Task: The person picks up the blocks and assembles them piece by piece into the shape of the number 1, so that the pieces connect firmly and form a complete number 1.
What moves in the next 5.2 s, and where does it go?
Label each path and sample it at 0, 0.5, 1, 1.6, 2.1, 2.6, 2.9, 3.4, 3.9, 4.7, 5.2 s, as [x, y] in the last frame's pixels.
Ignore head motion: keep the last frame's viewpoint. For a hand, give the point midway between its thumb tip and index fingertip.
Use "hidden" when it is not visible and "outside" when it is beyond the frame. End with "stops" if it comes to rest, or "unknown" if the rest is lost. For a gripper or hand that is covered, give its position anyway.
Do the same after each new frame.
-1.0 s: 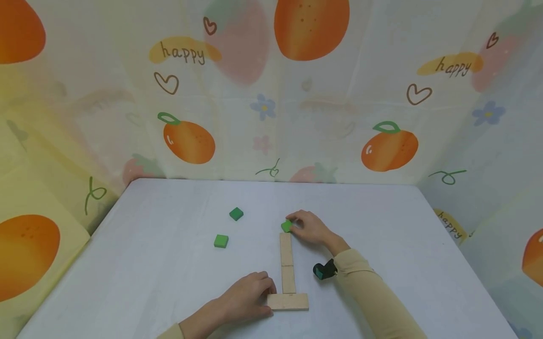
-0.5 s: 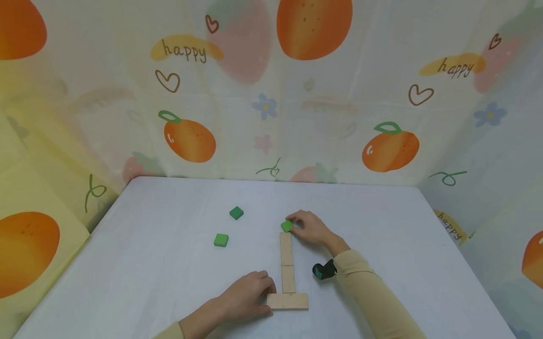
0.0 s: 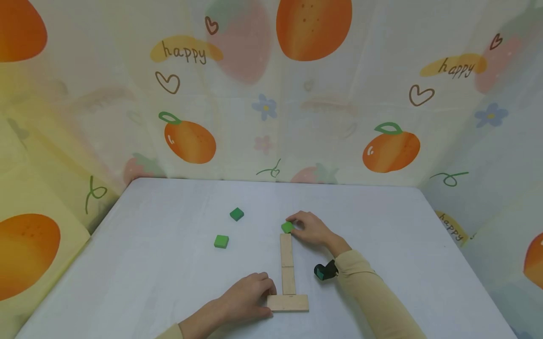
light green square block: [221, 241] [221, 241] [221, 241] [221, 241] [221, 241] [221, 241] [221, 241] [222, 241] [222, 241] [237, 233] [250, 231]
left hand: [269, 304] [269, 304] [270, 303] [257, 270] [230, 243] [221, 238] [217, 240] [215, 240] [215, 239] [231, 232] [245, 231]

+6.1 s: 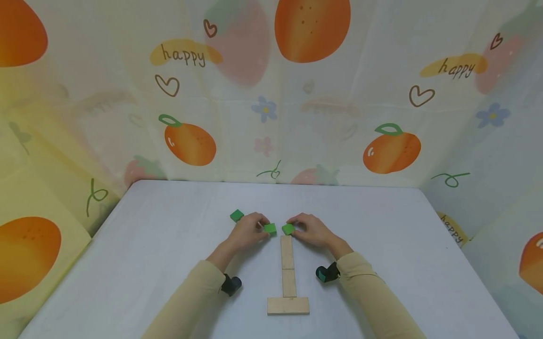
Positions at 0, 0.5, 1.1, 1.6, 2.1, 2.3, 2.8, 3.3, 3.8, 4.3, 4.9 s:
left hand: [264, 229] [271, 229] [272, 232] [272, 233] [272, 233] [272, 233] [272, 232] [271, 231] [258, 215] [240, 209] [231, 213]

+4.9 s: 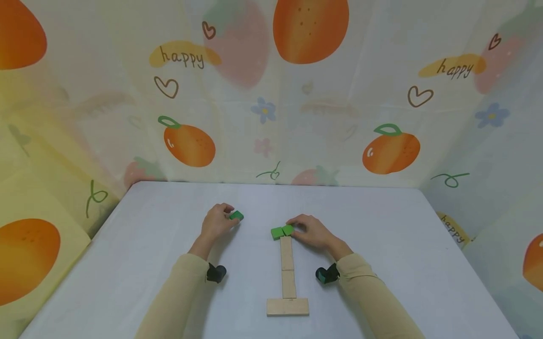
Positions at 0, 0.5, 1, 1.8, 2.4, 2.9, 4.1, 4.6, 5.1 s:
dark green square block: [237, 217] [237, 216] [236, 217] [239, 219] [247, 226] [259, 234] [268, 238] stops
left hand: [231, 214] [231, 216] [231, 217] [233, 219] [242, 227] [254, 235] [262, 238] stops

